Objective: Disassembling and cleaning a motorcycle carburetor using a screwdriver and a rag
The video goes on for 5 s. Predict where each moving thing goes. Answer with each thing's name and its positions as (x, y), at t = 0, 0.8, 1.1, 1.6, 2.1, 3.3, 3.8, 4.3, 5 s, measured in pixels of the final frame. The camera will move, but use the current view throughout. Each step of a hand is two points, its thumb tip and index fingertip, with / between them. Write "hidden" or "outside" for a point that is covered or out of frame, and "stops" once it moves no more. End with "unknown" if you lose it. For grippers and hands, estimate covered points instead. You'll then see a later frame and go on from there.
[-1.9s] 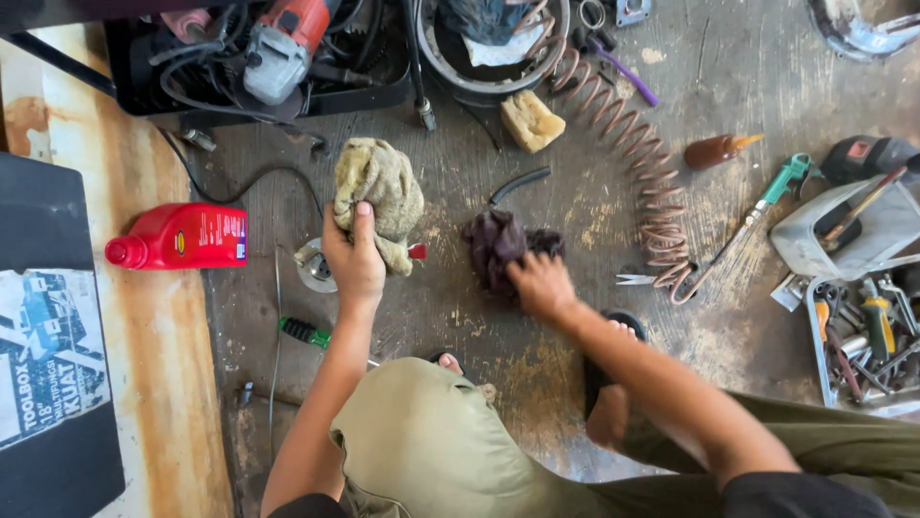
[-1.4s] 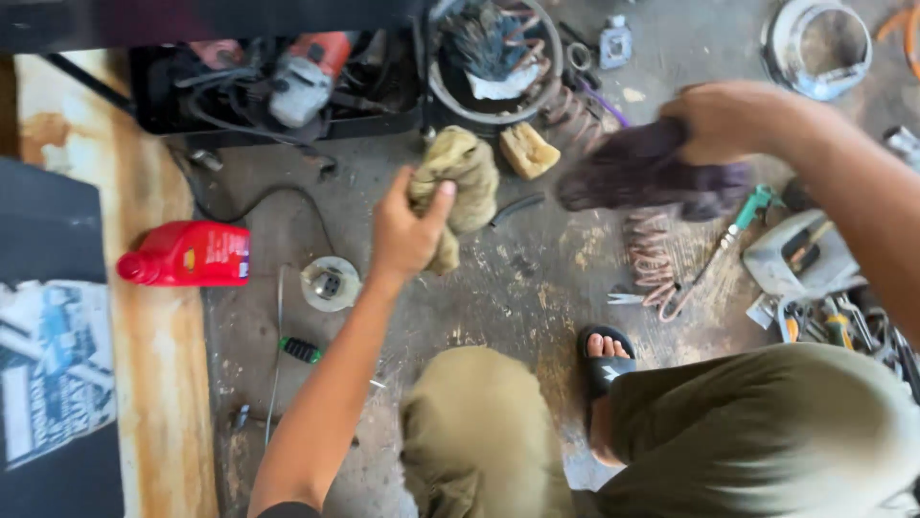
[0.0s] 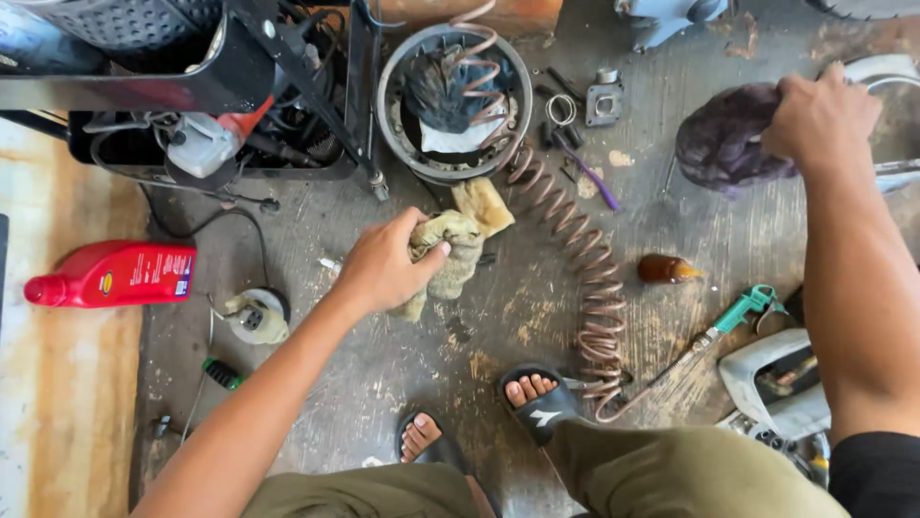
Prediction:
beige rag: (443, 256) (433, 268) (446, 279) (429, 289) (416, 296) (408, 289) (368, 134) (394, 199) (374, 207)
purple rag: (733, 138) (662, 168) stops
coiled air hose: (589, 256) (589, 256) (561, 189) (512, 243) (514, 237) (497, 177) outside (387, 72) (319, 99)
teal air blow gun: (745, 308) (745, 308) (745, 308) (745, 308) (740, 284) hidden hidden hidden outside
left hand: (441, 253)/(424, 233) (432, 270)/(418, 246) (444, 276)/(434, 256) (433, 282)/(418, 265) (426, 287)/(411, 274) (453, 296)/(420, 181) (335, 69)/(345, 42) (356, 139)/(373, 159) (344, 158)/(360, 182)
right hand: (785, 106)/(784, 100) (593, 293)/(578, 249) (564, 237)/(576, 221) (560, 274)/(560, 240) (684, 306)/(689, 306) unknown

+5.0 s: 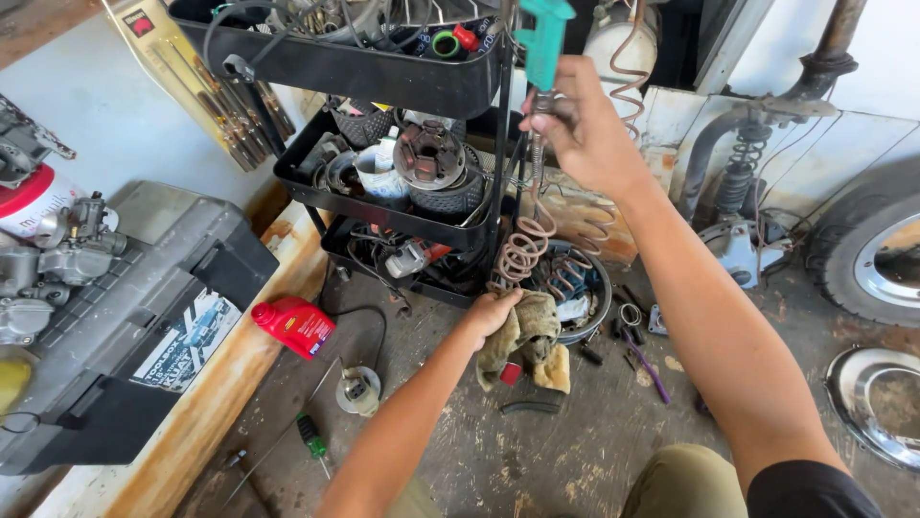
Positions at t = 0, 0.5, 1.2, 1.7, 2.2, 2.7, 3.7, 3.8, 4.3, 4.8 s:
beige rag: (523, 331) (521, 335) (558, 366) (563, 362) (579, 361) (612, 402) (599, 410) (600, 412) (611, 400) (611, 400)
coiled air hose: (523, 252) (511, 267) (506, 296) stops
teal air blow gun: (543, 36) (537, 74) hidden hidden hidden hidden hidden hidden hidden hidden
left hand: (518, 291)/(518, 310) (514, 292)/(515, 303) (575, 315)/(557, 323) (578, 348)/(555, 343) (568, 312)/(577, 341) (590, 393)/(585, 394) (574, 382)/(572, 378) stops
right hand: (540, 125)/(543, 73) (530, 153)/(541, 115) (574, 402)/(564, 389) (555, 417)/(564, 406) (565, 405)/(578, 345) (603, 398)/(622, 389) (602, 416)/(608, 413) (607, 413)/(612, 411) (642, 382)/(648, 382) (688, 331)/(700, 325)

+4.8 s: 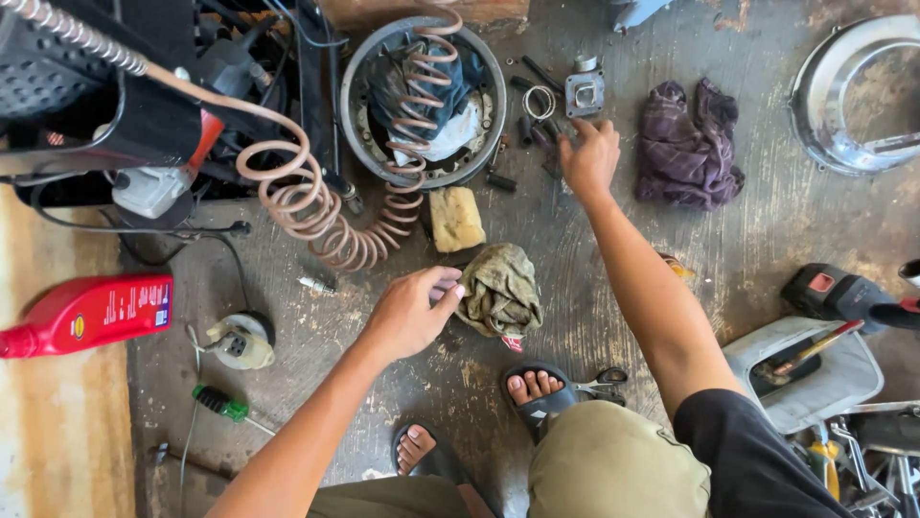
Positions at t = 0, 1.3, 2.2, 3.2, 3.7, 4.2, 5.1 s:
grey plastic tub: (805, 373) (805, 373) (805, 373) (805, 373) (805, 373) (805, 373) (846, 359)
small black tube piece: (552, 129) (573, 154) hidden hidden (565, 149) stops
left hand: (455, 293)/(457, 277) (458, 290)/(464, 277) (460, 289)/(467, 276) (469, 292)/(474, 280) (495, 281)/(499, 269) (719, 332)/(711, 326) (784, 353)/(762, 341)
right hand: (562, 141)/(572, 128) (570, 160)/(576, 151) (544, 120)/(550, 118) (566, 125)/(562, 125) (540, 161)/(536, 152) (881, 389)/(912, 398) (849, 403)/(847, 400)

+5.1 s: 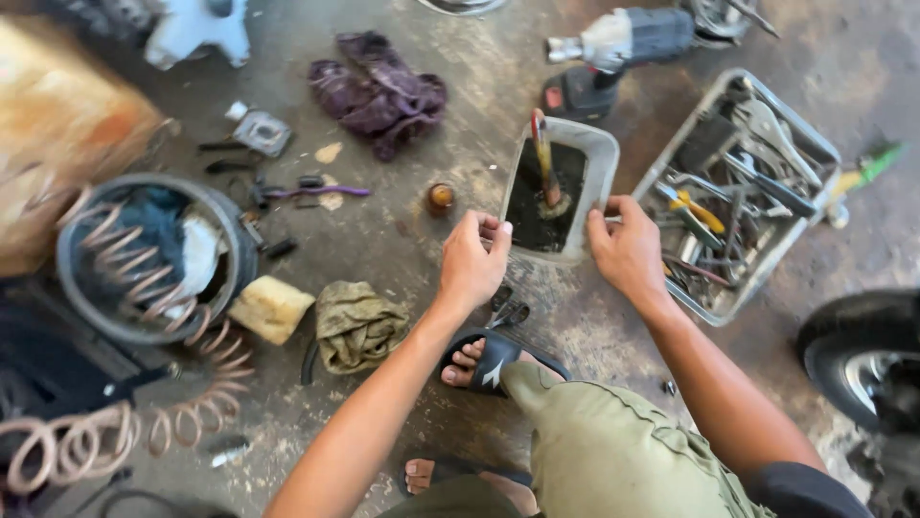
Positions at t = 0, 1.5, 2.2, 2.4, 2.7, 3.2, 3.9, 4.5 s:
grey plastic tub: (558, 191) (143, 439) (130, 447) (132, 440) (132, 443) (133, 443) (139, 442) (177, 449)
red-tipped cleaning brush: (546, 161) (111, 392) (118, 426) (173, 444) (123, 418) (131, 448) (130, 422) (213, 476)
left hand: (510, 232)/(497, 233) (143, 517)/(115, 492) outside/(96, 504) (139, 517)/(98, 500) outside/(102, 502) (144, 517)/(102, 499) (150, 517)/(109, 498) outside/(144, 499)
right hand: (593, 220)/(598, 213) (72, 463)/(38, 464) (103, 480)/(86, 478) (143, 488)/(129, 485) (84, 491)/(66, 481) (60, 514)/(45, 509) (86, 495)/(76, 486) outside/(181, 510)

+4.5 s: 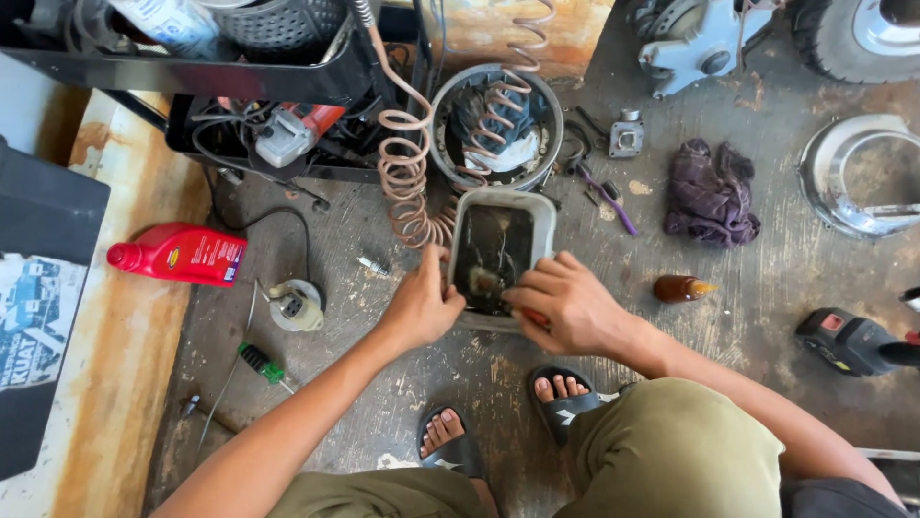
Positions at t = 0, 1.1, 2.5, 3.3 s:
grey plastic tub: (499, 259) (487, 261) (481, 269) (485, 274)
red-tipped cleaning brush: (510, 299) (480, 274) (510, 271) (487, 261)
left hand: (457, 293)/(450, 260) (443, 304)/(436, 269) (435, 296)/(433, 264) (433, 292)/(441, 257)
right hand: (512, 310)/(516, 302) (488, 286)/(485, 275) (513, 282)/(512, 271) (499, 279)/(493, 267)

